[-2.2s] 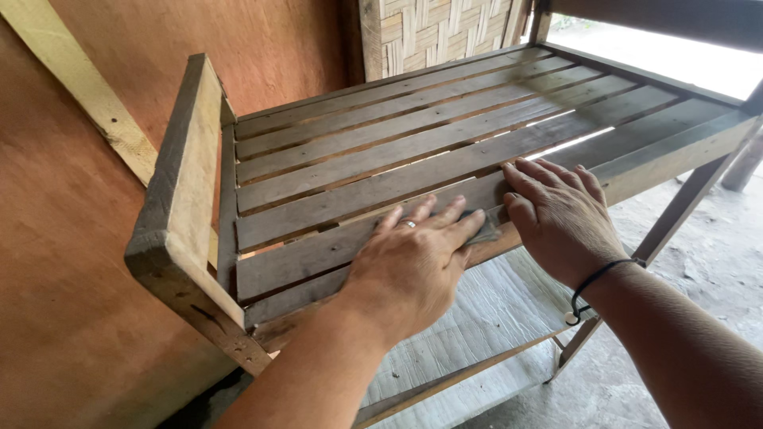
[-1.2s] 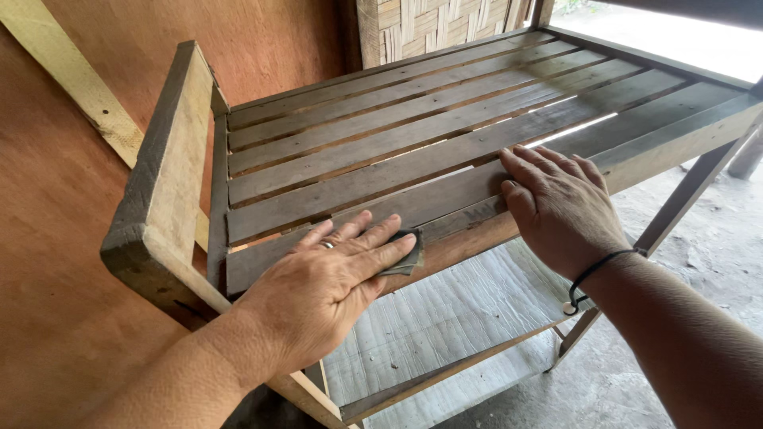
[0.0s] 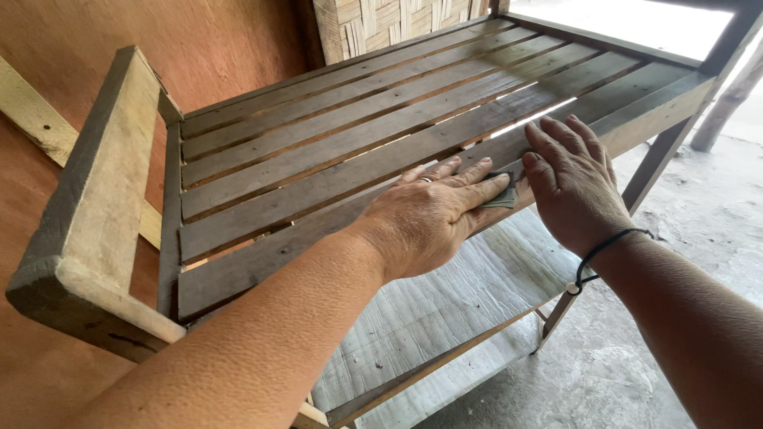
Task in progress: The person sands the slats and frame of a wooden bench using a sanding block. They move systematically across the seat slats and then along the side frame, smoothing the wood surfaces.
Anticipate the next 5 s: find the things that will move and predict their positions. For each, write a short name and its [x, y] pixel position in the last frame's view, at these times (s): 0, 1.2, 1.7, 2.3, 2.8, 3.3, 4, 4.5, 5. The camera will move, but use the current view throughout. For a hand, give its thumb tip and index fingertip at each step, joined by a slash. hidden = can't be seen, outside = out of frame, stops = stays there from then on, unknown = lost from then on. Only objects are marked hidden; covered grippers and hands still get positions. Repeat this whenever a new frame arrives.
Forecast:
folded dark gray sandpaper: [498, 193] [416, 243] [505, 197] [430, 213] [439, 216] [465, 188] [395, 150] [391, 105] [299, 202]
left hand: [491, 216]/[505, 180] [403, 273]/[421, 232] [492, 221]/[510, 183] [412, 234]/[430, 199] [416, 240]/[437, 209] [452, 201]/[465, 172] [387, 166]/[395, 172] [311, 158]/[274, 132] [239, 178]/[235, 179]
right hand: [533, 155]/[534, 126] [528, 164]/[540, 132] [530, 164]/[536, 131] [526, 166]/[533, 132] [528, 167]/[535, 134] [530, 167]/[538, 134] [416, 164]/[410, 130] [383, 128]/[375, 132] [321, 213]/[308, 183]

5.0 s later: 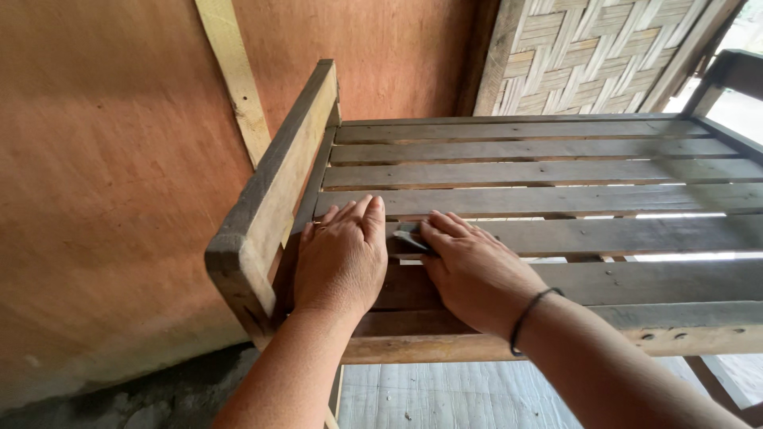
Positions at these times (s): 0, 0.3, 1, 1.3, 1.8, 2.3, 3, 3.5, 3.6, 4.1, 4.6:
folded dark gray sandpaper: [412, 238] [535, 233] [519, 231] [410, 252] [514, 254] [500, 256] [550, 251] [460, 267] [525, 259] [430, 267] [448, 232]
left hand: [376, 202]/[366, 195] [389, 203]/[378, 209] [380, 195]/[388, 204] [374, 195]/[387, 205] [376, 192]/[388, 203] [386, 208]/[388, 202] [381, 201]/[391, 220] [366, 231]/[381, 198] [363, 224]/[381, 195] [363, 221]/[382, 198] [393, 178]/[388, 167]
right hand: [429, 257]/[426, 223] [546, 246]/[539, 224] [529, 247]/[515, 221] [429, 277]/[407, 252] [529, 277]/[512, 252] [514, 276]/[499, 243] [569, 277]/[552, 249] [482, 287]/[468, 260] [539, 283]/[528, 255] [456, 293]/[445, 265] [473, 265]/[474, 245]

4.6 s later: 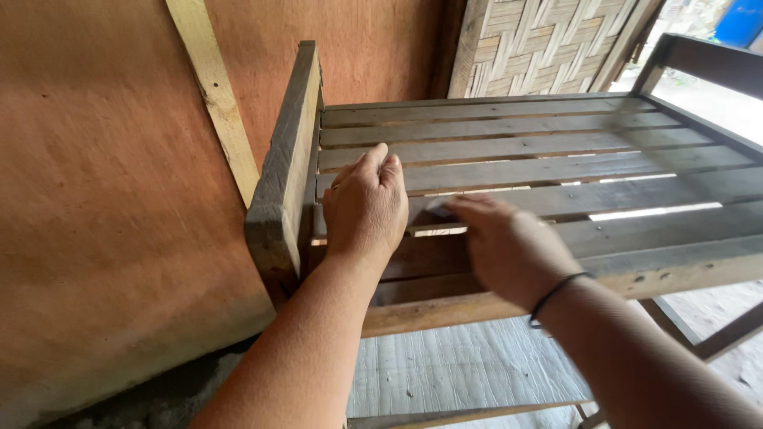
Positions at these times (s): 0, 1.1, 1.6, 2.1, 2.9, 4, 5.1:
folded dark gray sandpaper: [441, 210] [430, 178] [446, 179] [524, 172] [518, 176] [547, 204] [529, 214]
left hand: [392, 157]/[381, 148] [402, 182]/[375, 152] [407, 169]/[384, 154] [398, 182]/[379, 157] [402, 180]/[385, 154] [401, 183]/[385, 156] [403, 234]/[382, 202]
right hand: [469, 238]/[466, 220] [448, 189]/[429, 169] [472, 200]/[460, 190] [538, 192]/[523, 181] [542, 206]/[534, 203] [562, 208]/[547, 199] [548, 227]/[531, 219]

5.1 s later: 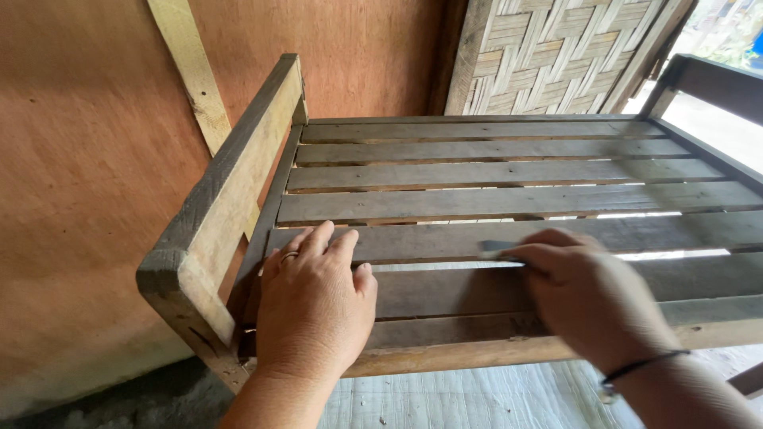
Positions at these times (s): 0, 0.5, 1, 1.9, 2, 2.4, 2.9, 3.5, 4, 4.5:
folded dark gray sandpaper: [501, 249] [371, 261] [548, 259] [436, 303] [413, 308] [514, 294] [494, 295] [595, 288] [687, 287] outside
left hand: [363, 265]/[348, 228] [347, 247]/[334, 223] [332, 263]/[332, 240] [343, 271]/[340, 237] [343, 272]/[341, 239] [343, 271]/[341, 238] [346, 271]/[341, 235] [480, 269]/[434, 225] [630, 266]/[574, 223] [678, 266]/[610, 225]
right hand: [519, 265]/[503, 254] [393, 281]/[365, 267] [567, 275]/[552, 261] [455, 319]/[444, 308] [442, 321]/[428, 309] [539, 296]/[525, 287] [517, 305]/[506, 299] [634, 301]/[617, 290] [735, 302]/[714, 296] outside

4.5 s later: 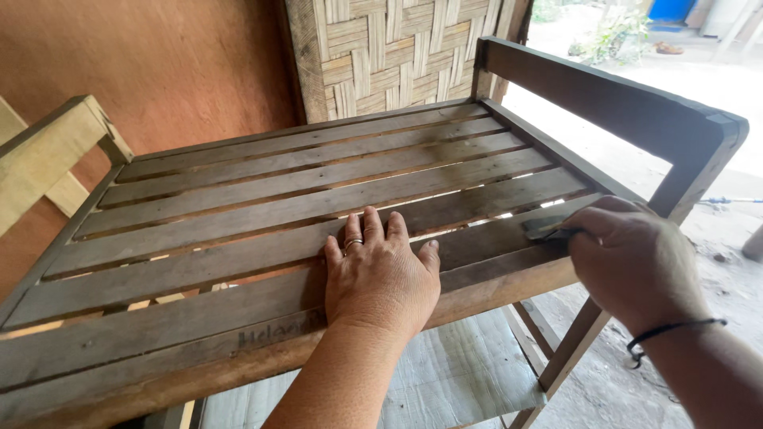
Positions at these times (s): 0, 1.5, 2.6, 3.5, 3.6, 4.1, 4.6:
folded dark gray sandpaper: [548, 230] [510, 247] [378, 279] [186, 318] [206, 310] [67, 344] [105, 326]
left hand: [432, 239]/[392, 209] [330, 255]/[293, 226] [294, 271]/[282, 251] [14, 358]/[38, 314] [22, 352]/[43, 317] outside/[18, 325] outside/[17, 322]
right hand: [578, 234]/[558, 229] [540, 245]/[522, 246] [406, 284]/[395, 289] [202, 336]/[198, 322] [226, 327]/[224, 313] [79, 376]/[80, 356] [59, 384]/[57, 368]

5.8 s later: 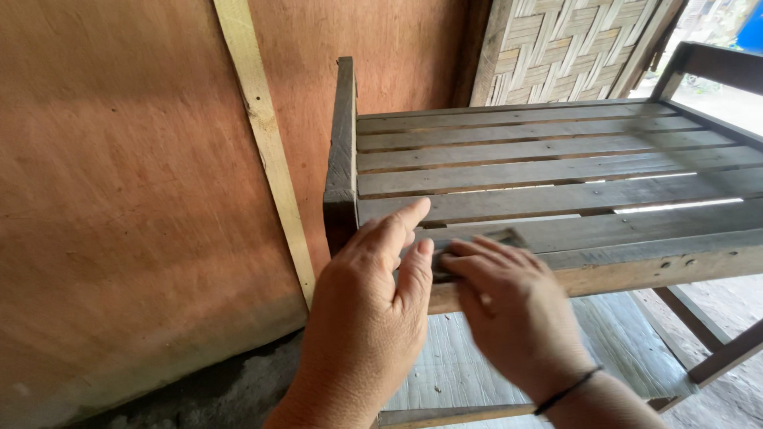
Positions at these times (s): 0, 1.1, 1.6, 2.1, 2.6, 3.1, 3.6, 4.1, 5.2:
folded dark gray sandpaper: [479, 251] [324, 159] [329, 165] [329, 177] [326, 189] [334, 154] [338, 155] [310, 170] [331, 157]
left hand: [426, 242]/[422, 208] [376, 197]/[362, 170] [393, 207]/[376, 183] [288, 150]/[328, 161] [272, 146]/[277, 175] [275, 116]/[333, 140] [308, 72]/[343, 95] [355, 90]/[380, 119] [350, 113]/[373, 113]
right hand: [458, 280]/[448, 260] [340, 166]/[324, 156] [350, 169]/[332, 163] [358, 197]/[344, 187] [356, 207]/[336, 191] [359, 174]/[347, 158] [352, 171]/[339, 155] [332, 189]/[315, 178] [348, 173]/[337, 159]

